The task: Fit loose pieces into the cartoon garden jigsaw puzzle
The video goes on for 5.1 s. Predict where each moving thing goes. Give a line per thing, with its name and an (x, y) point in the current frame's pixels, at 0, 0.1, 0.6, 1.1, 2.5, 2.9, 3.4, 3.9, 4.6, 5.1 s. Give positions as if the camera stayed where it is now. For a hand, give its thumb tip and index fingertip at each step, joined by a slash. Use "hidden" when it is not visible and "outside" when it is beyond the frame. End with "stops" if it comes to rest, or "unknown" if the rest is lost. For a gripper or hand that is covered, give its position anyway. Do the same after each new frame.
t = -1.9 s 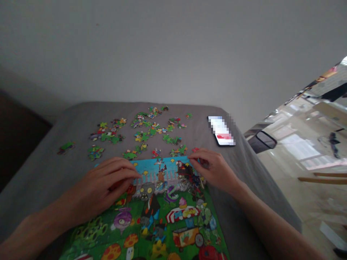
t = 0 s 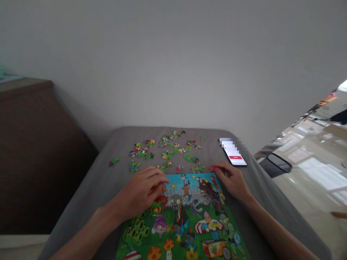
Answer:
dark brown and green puzzle piece: (183, 132) (183, 132) (183, 132) hidden outside outside outside outside outside outside
left hand: (163, 183)/(169, 185) (163, 183)/(169, 185) (159, 178)/(165, 178) (156, 167)/(159, 166) (172, 234)/(183, 197) (173, 234)/(183, 197) (172, 232)/(183, 198) (172, 233)/(183, 198) (157, 175)/(162, 167) (147, 162)/(151, 162)
right hand: (215, 168)/(211, 168) (215, 168)/(211, 168) (209, 157)/(204, 154) unknown

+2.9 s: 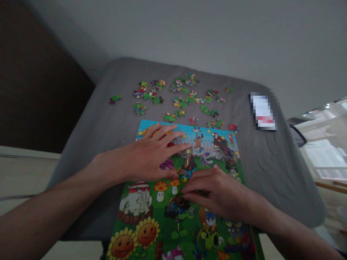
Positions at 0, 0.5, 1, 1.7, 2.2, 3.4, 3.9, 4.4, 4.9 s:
dark green and blue puzzle piece: hidden hidden hidden hidden hidden (194, 80) (180, 187) (173, 202) (172, 204)
left hand: (176, 175)/(192, 147) (176, 173)/(191, 148) (176, 174)/(191, 148) (164, 120)/(170, 114) (152, 104)/(156, 105) (198, 83)/(193, 85) (183, 191)/(181, 176) (173, 209)/(173, 193) (172, 212)/(172, 195)
right hand: (185, 197)/(182, 202) (184, 221)/(178, 203) (186, 215)/(178, 206) (229, 118)/(222, 117) (231, 123)/(223, 122) (232, 124)/(222, 124) (228, 127)/(219, 126) stops

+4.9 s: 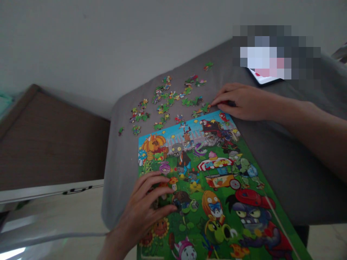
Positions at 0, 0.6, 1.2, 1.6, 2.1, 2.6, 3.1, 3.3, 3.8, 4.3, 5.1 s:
blue and black puzzle piece: (193, 177) (193, 177) (193, 177) (193, 177) (190, 177) (182, 169) (187, 170) (187, 170) (182, 173) stops
left hand: (174, 206)/(172, 192) (173, 217)/(178, 199) (144, 105)/(147, 106) (133, 96)/(137, 96) (135, 95)/(140, 94) (138, 95)/(144, 95) (138, 95)/(144, 95) (139, 95)/(145, 96) (139, 95)/(145, 96) (137, 93)/(143, 92) (185, 110)/(188, 110)
right hand: (218, 107)/(209, 109) (219, 107)/(209, 108) (218, 105)/(209, 108) (215, 106)/(207, 107) (194, 191)/(187, 178) (184, 176)/(174, 167) (187, 172)/(184, 166) (188, 173)/(185, 166) (182, 181)/(177, 173) (194, 137)/(186, 136) (208, 110)/(202, 113)

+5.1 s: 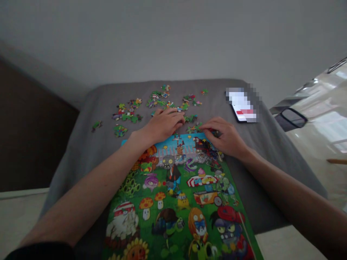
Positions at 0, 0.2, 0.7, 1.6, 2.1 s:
green puzzle piece: (185, 118) (184, 120) (201, 135) (172, 249) (168, 254)
left hand: (181, 124)/(182, 124) (180, 122)/(182, 122) (199, 143)/(201, 143) (173, 166)/(186, 162) (170, 162)/(181, 162)
right hand: (205, 131)/(198, 132) (203, 132)/(197, 133) (203, 136)/(195, 137) outside outside

